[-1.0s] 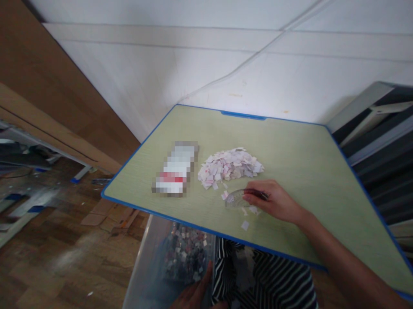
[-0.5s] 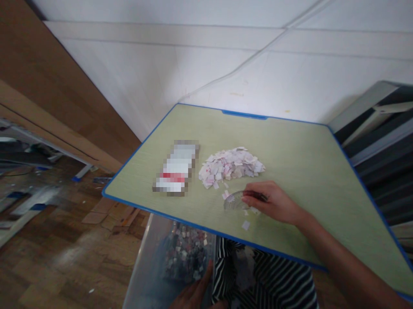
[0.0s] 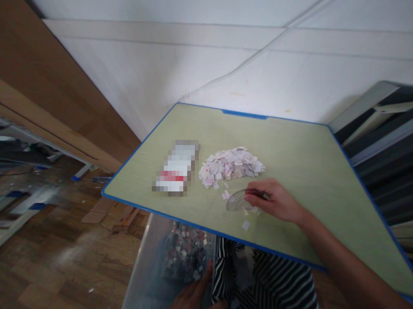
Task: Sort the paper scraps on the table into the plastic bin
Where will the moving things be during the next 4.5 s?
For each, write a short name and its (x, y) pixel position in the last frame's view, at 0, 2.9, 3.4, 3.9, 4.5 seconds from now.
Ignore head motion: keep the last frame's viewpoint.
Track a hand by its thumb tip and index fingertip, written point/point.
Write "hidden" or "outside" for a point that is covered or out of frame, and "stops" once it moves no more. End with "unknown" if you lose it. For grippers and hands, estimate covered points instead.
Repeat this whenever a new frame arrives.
clear plastic protractor: (238, 201) (245, 190) (247, 189) (251, 189) (247, 193)
left hand: (205, 307)/(208, 268) outside/(214, 266) unknown
right hand: (240, 196)/(250, 205) (250, 185)/(257, 193) (253, 187)/(260, 195) (256, 185)/(266, 195) (252, 190)/(258, 197)

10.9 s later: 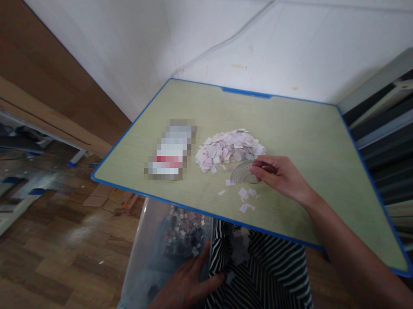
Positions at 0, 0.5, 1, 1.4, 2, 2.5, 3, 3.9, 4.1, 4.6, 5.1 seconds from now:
clear plastic protractor: (243, 173) (239, 175) (239, 169) (239, 177) (250, 172) (250, 173) (249, 174) (239, 181) (241, 177) (240, 177) (238, 179)
white square paper scrap: (230, 183) (230, 182) (230, 175) (232, 179) (235, 185) (235, 185) (235, 185) (222, 193) stops
left hand: (201, 285)/(224, 269) (203, 287)/(224, 276) (204, 289)/(222, 275) (199, 288)/(221, 276) (197, 288)/(221, 275) (198, 289)/(222, 275) (195, 289)/(221, 276) (197, 288)/(223, 276) (195, 293)/(222, 277) (197, 290)/(223, 277) (202, 290)/(224, 276)
right hand: (248, 168)/(255, 177) (245, 171)/(253, 180) (243, 171)/(249, 178) (244, 179)/(251, 186) (256, 170)/(265, 181) (253, 167)/(265, 176) (251, 168)/(264, 178) (243, 176)/(252, 186) (246, 172)/(254, 183) (245, 171)/(254, 181) (243, 176)/(250, 184)

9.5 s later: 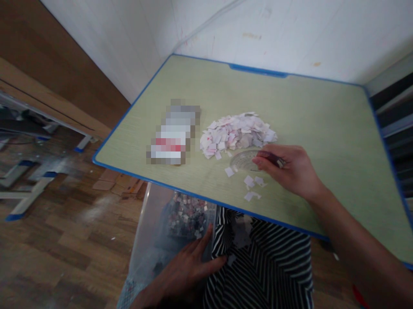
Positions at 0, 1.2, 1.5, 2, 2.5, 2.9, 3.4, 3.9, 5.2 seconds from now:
clear plastic protractor: (245, 160) (265, 166) (257, 153) (260, 148) (249, 161) (250, 160) (236, 171) (233, 176) (247, 158)
small pink paper scrap: hidden hidden hidden hidden (233, 167) (231, 167) (217, 179) stops
right hand: (251, 157)/(263, 168) (271, 160)/(284, 172) (267, 150)/(276, 160) (269, 146)/(276, 158) (258, 157)/(267, 167) (258, 157)/(267, 167) (244, 168)/(253, 177) (240, 173)/(249, 181) (256, 159)/(260, 169)

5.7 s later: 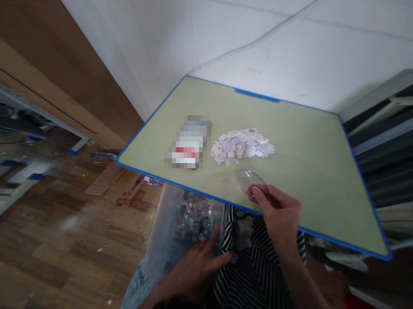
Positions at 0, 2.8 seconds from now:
clear plastic protractor: (248, 182) (252, 160)
left hand: (204, 280)/(232, 256) (212, 270)/(231, 244)
right hand: (252, 187)/(250, 187) (261, 158)/(260, 164)

